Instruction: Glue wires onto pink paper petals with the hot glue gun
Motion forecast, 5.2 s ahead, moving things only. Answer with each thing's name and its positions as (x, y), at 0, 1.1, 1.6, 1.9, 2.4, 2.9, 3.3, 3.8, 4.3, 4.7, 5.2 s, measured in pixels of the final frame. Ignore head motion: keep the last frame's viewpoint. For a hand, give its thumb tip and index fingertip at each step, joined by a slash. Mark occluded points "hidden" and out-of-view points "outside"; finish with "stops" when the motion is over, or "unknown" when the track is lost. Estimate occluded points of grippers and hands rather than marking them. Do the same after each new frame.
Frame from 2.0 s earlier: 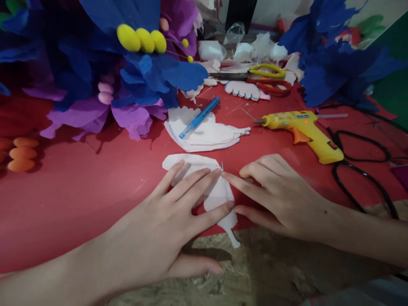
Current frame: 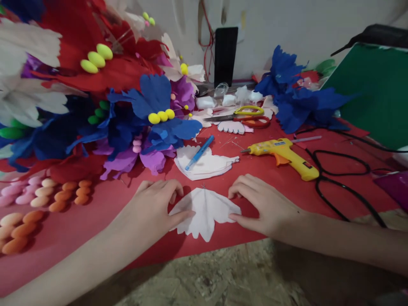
pale pink paper petal with wires: (204, 209) (215, 204) (221, 195) (220, 197) (217, 202) (219, 201) (242, 189) stops
left hand: (192, 209)/(178, 202) (222, 193)/(226, 195) (223, 191)/(230, 186) (221, 187)/(230, 187) (220, 184)/(224, 185) (217, 177)/(221, 179) (221, 185)/(225, 188) (223, 185)/(226, 194) (221, 188)/(227, 192) (221, 191)/(228, 195) (219, 191)/(226, 196)
right hand: (231, 211)/(232, 205) (224, 191)/(234, 210) (229, 182)/(232, 191) (228, 187)/(232, 197) (226, 184)/(233, 196) (230, 188)/(236, 199) (232, 175)/(236, 183) (229, 194)/(230, 194) (230, 191)/(227, 188) stops

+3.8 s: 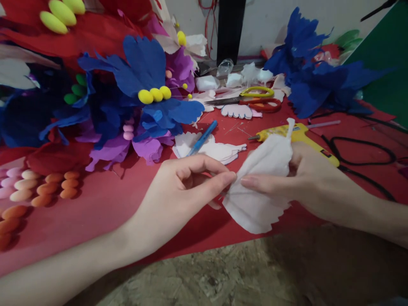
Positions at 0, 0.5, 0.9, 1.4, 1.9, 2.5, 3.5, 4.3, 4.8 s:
left hand: (233, 178)/(237, 189) (230, 181)/(238, 187) (231, 185)/(240, 190) (227, 185)/(237, 191) (228, 187)/(236, 197) (224, 177)/(233, 185) (228, 192)/(232, 202) (230, 187)/(237, 196) (228, 190)/(231, 202)
right hand: (240, 188)/(243, 188) (241, 185)/(238, 181) (239, 189)/(243, 177) (239, 186)/(242, 179) (241, 190)/(244, 186) (239, 187)/(246, 181) (235, 190)/(243, 189) (236, 185)/(246, 190) (234, 190)/(242, 192)

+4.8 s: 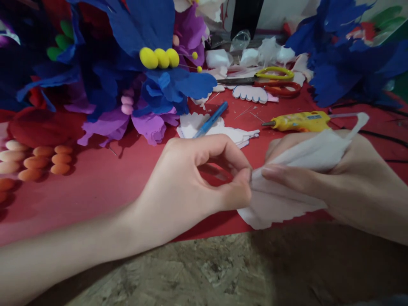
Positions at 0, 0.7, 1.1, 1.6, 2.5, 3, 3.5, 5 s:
pale pink paper petal with wires: (289, 180) (296, 177) (286, 181) (278, 185) (281, 182) (288, 175) (286, 173) (279, 177)
left hand: (244, 175)/(251, 188) (238, 162)/(247, 171) (238, 155)/(249, 163) (243, 143)/(253, 153) (208, 100)/(222, 110) (256, 167)/(255, 181) (245, 149)/(247, 162) (253, 158)/(255, 166)
right hand: (254, 175)/(267, 177) (260, 170)/(275, 174) (255, 173)/(265, 178) (249, 183)/(253, 182) (251, 174)/(259, 179) (256, 168)/(267, 167) (263, 162)/(271, 160) (252, 162)/(261, 161)

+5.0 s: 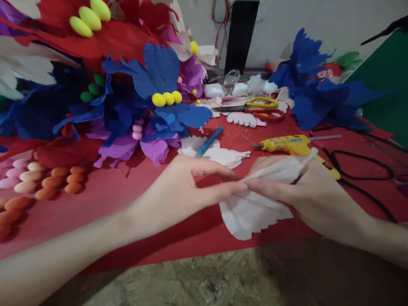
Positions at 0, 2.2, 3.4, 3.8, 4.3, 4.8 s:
pale pink paper petal with wires: (260, 197) (213, 195) (131, 202) (127, 201) (117, 202) (117, 202)
pale pink paper petal: hidden (215, 155) (215, 155) (215, 155) (200, 159) (198, 159)
left hand: (241, 181)/(244, 187) (202, 257)/(215, 237) (111, 221)/(147, 195) (153, 229)/(163, 189) (198, 225)/(201, 189) (211, 211)/(209, 181)
right hand: (239, 184)/(245, 184) (221, 202)/(205, 192) (215, 231)/(207, 227) (217, 159)/(217, 164) (214, 161)/(211, 167) (210, 160)/(209, 167)

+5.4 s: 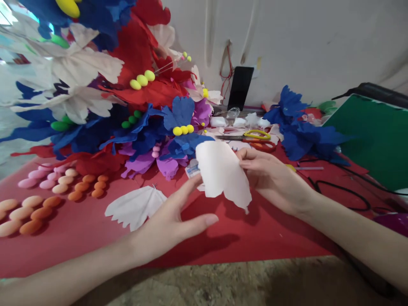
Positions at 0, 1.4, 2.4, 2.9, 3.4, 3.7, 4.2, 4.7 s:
pale pink paper petal: (223, 172) (240, 177) (244, 180) (237, 181) (229, 153) (210, 134) (188, 113) (170, 96)
scissors with red and yellow handles: (244, 139) (244, 139) (244, 139) (244, 139) (246, 136) (249, 129) (281, 126) (258, 160)
left hand: (218, 211)/(215, 177) (224, 178)/(203, 195) (225, 180)/(203, 200) (222, 179)/(203, 195) (211, 158)/(201, 170) (199, 142)/(184, 151) (174, 118)/(169, 123) (159, 104)/(152, 105)
right hand: (235, 163)/(239, 167) (244, 169)/(241, 180) (249, 160)/(260, 184) (262, 128)/(253, 135) (254, 142)/(246, 133) (260, 137)/(255, 125) (280, 161)/(253, 142) (284, 203)/(242, 190)

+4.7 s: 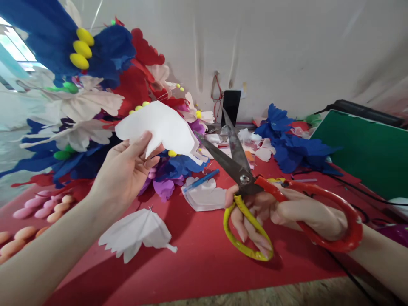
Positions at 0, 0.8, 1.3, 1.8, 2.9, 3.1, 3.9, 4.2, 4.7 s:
pale pink paper petal: (163, 129) (157, 129) (174, 143) (204, 170) (202, 170) (204, 172) (217, 194) (214, 196) (230, 211)
scissors with red and yellow handles: (245, 181) (242, 185) (239, 184) hidden hidden (283, 123) (246, 148) (251, 153) (251, 153)
left hand: (153, 134)/(147, 138) (144, 134)/(141, 139) (162, 144)/(157, 151) (193, 173)/(183, 186) (194, 171)/(183, 185) (196, 173)/(186, 187) (213, 193)/(206, 201) (214, 198)/(212, 202) (211, 213)/(210, 220)
right hand: (269, 226)/(230, 214) (267, 230)/(222, 217) (261, 227)/(223, 220) unknown

